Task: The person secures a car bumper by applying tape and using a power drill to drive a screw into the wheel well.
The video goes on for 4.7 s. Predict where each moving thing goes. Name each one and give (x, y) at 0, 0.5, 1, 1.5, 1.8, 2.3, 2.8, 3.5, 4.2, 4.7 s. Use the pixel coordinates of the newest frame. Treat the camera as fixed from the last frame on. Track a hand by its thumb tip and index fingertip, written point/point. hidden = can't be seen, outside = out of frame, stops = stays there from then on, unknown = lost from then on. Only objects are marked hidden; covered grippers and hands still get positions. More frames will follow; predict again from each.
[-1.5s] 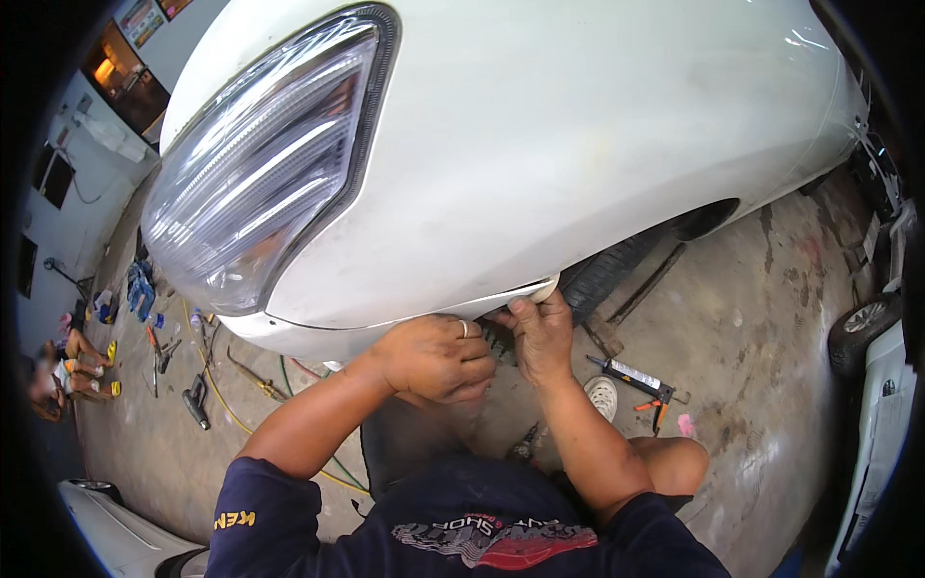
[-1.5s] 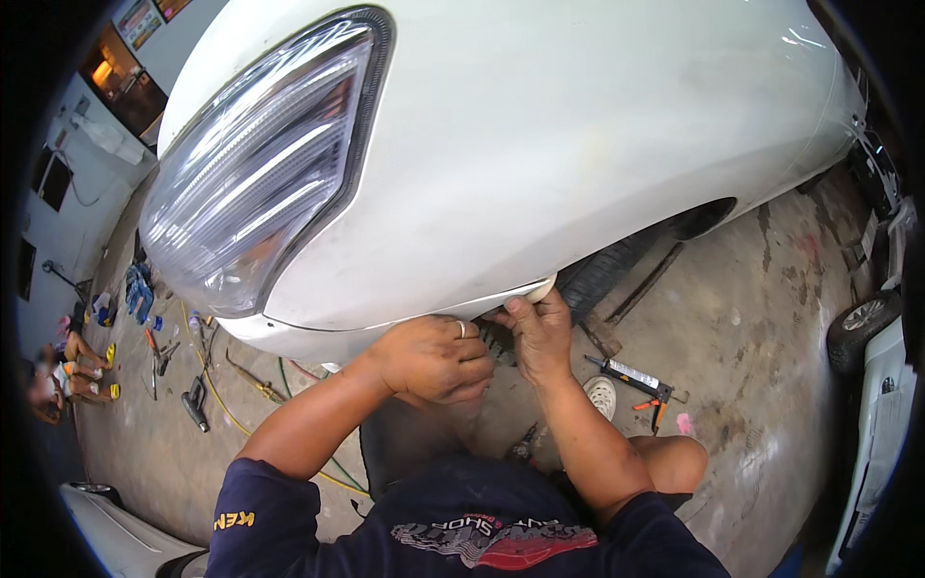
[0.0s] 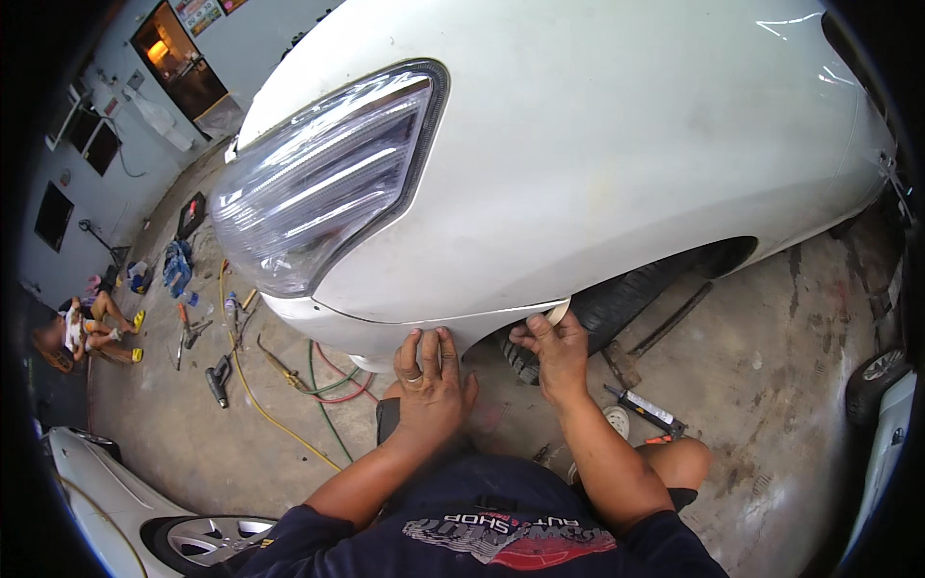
roll of masking tape: (556, 314) (520, 357) (482, 367) (474, 373) (471, 389) (472, 392) (454, 412) (501, 398) (231, 56) hidden
left hand: (467, 378)/(440, 334) (464, 377)/(440, 328) (449, 371)/(438, 330) (458, 393)/(448, 368) (457, 408)/(446, 386) (452, 414)/(448, 401) (430, 423)/(420, 415) (475, 416)/(471, 375) (380, 399)/(378, 387) (378, 401)/(375, 395)
right hand: (532, 317)/(531, 311) (515, 393)/(510, 379) (496, 404)/(492, 387) (489, 412)/(485, 394) (481, 428)/(480, 413) (486, 432)/(480, 413) (471, 445)/(468, 421) (504, 434)/(502, 409) (260, 79)/(259, 55) unknown

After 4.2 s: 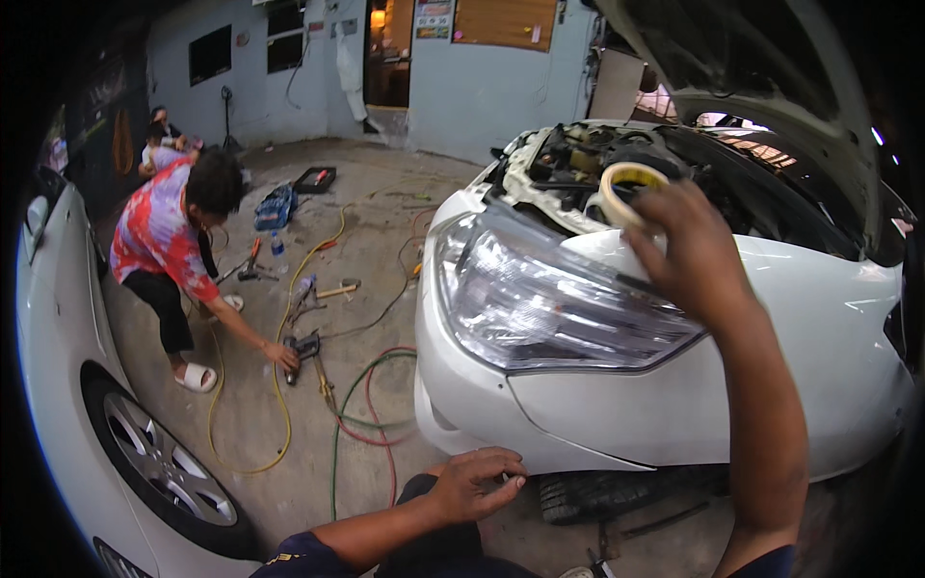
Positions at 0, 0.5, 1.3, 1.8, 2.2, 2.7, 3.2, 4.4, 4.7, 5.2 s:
left hand: (521, 479)/(523, 471) (452, 471)/(450, 464) (480, 469)/(469, 466) (567, 463)/(553, 463) (577, 450)/(557, 456) (578, 446)/(557, 450) stops

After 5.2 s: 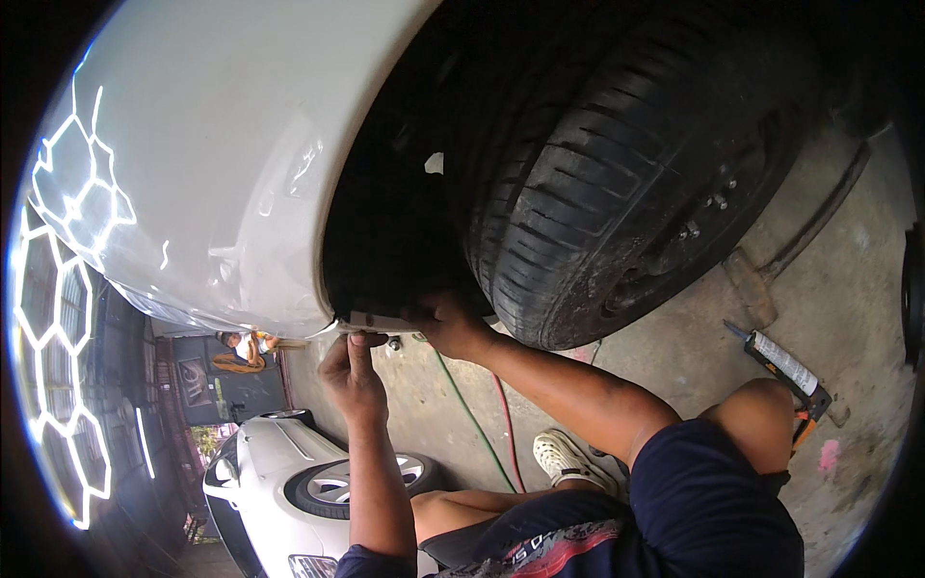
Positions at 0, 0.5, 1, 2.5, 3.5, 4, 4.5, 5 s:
left hand: (353, 329)/(377, 334) (352, 330)/(372, 337) (390, 328)/(381, 342) (388, 324)/(379, 341) (388, 321)/(381, 341) (388, 321)/(381, 342) (388, 320)/(380, 339) (381, 326)/(377, 342)
right hand: (406, 312)/(406, 318) (377, 341)/(374, 301) (400, 315)/(398, 318) (380, 324)/(383, 318) (372, 311)/(379, 319) (385, 318)/(387, 318) (386, 322)/(392, 318) (380, 325)/(377, 317)

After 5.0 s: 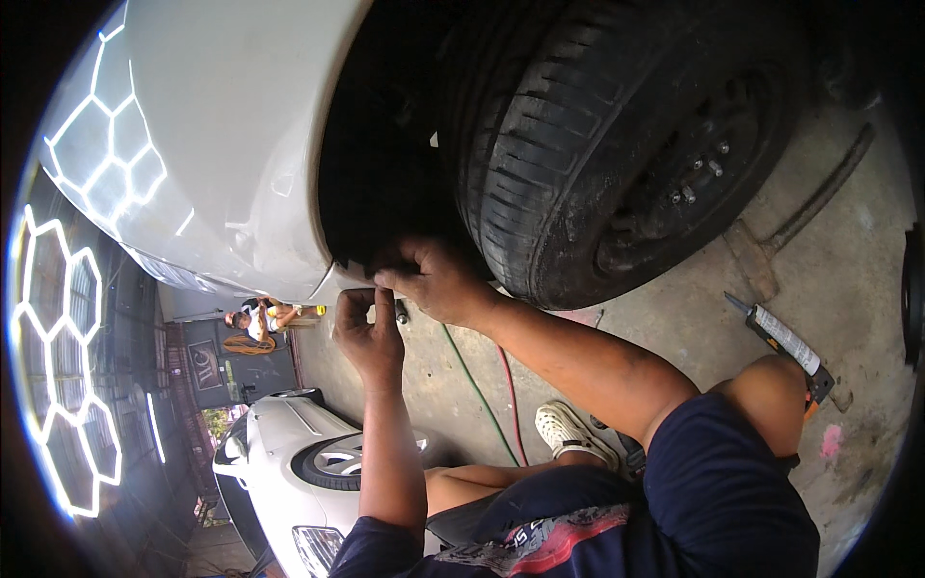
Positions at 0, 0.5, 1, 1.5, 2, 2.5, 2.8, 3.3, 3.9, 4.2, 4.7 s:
left hand: (383, 284)/(379, 300) (378, 287)/(377, 300) (378, 294)/(377, 293) (373, 329)/(384, 329) (371, 319)/(380, 319) (382, 297)/(389, 298) (383, 298)/(390, 297) (386, 298)/(391, 297) (416, 302)/(422, 306) (420, 295)/(427, 298) (425, 291)/(425, 294)
right hand: (381, 281)/(379, 274) (369, 276)/(374, 271) (386, 282)/(388, 279) (413, 337)/(422, 296) (409, 312)/(413, 268) (407, 300)/(403, 274) (418, 296)/(421, 268) (424, 297)/(430, 272) (452, 268)/(466, 265) (454, 264)/(466, 259) (469, 253)/(476, 243)

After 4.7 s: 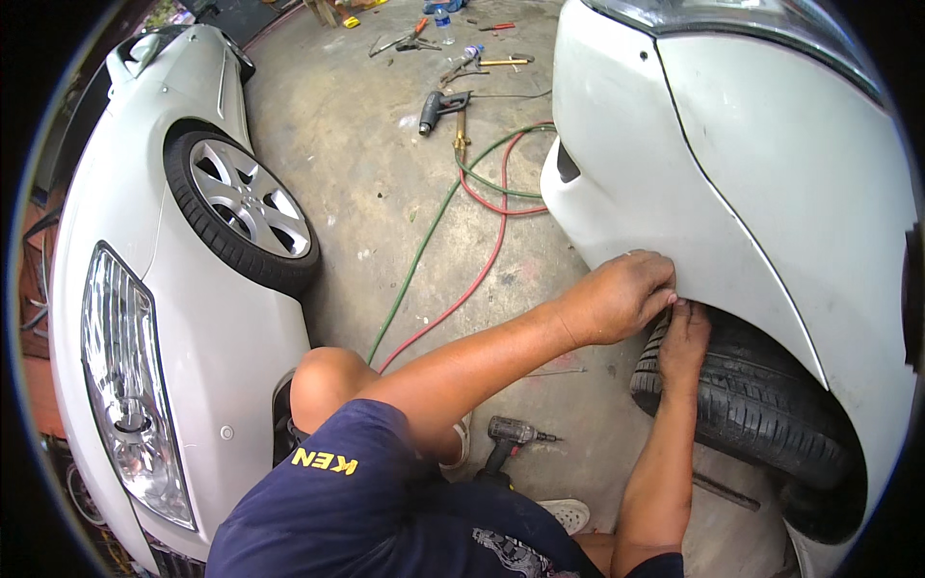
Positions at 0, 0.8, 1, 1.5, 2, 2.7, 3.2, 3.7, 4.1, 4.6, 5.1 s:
grey and black cordless drill: (506, 442) (514, 461) (511, 455) (557, 414) (671, 434) (687, 415) (692, 415) (696, 417) (699, 426) (712, 485) (724, 505)
small screw: hidden hidden hidden hidden hidden hidden hidden hidden (666, 297) (682, 329) (703, 365)
left hand: (672, 298)/(660, 290) (517, 441)/(512, 431) (512, 453)/(499, 429) (540, 369)/(503, 377) (658, 335)/(658, 336) (673, 314)/(673, 306) (673, 309)/(673, 303) (669, 312)/(672, 304) (666, 328)/(670, 316) (683, 336)/(692, 309) (718, 350)/(725, 323)
right hand: (680, 297)/(674, 285) (520, 495)/(529, 493) (509, 481)/(524, 476) (537, 424)/(558, 398) (622, 413)/(624, 403) (628, 385)/(632, 377) (629, 386)/(638, 373) (633, 386)/(638, 375) (633, 397)/(643, 383) (631, 456)/(661, 433) (636, 478)/(660, 450)

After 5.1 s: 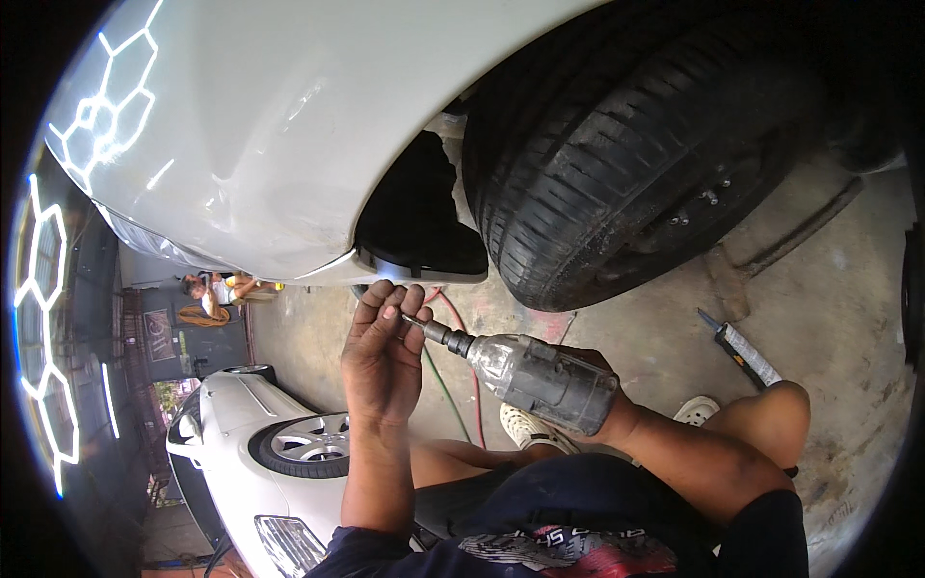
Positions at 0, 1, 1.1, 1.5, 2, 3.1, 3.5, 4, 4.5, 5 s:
grey and black cordless drill: (541, 381) (550, 414) (552, 412) (550, 396) (607, 406) (639, 381) stops
small screw: (408, 318) (406, 337) (412, 337) (457, 315) (569, 372) hidden hidden hidden hidden hidden
left hand: (386, 310)/(386, 284) (387, 327)/(389, 302) (389, 328)/(397, 301) (420, 330)/(436, 318) (456, 295)/(479, 285) (465, 254)/(481, 241) stops
right hand: (520, 404)/(509, 370) (503, 440)/(501, 398) (511, 434)/(508, 393) (545, 405)/(538, 376) (631, 408)/(619, 391) (479, 271)/(483, 248) (484, 268)/(490, 243) (487, 262)/(488, 244) (482, 273)/(482, 258) (464, 245)/(465, 228)

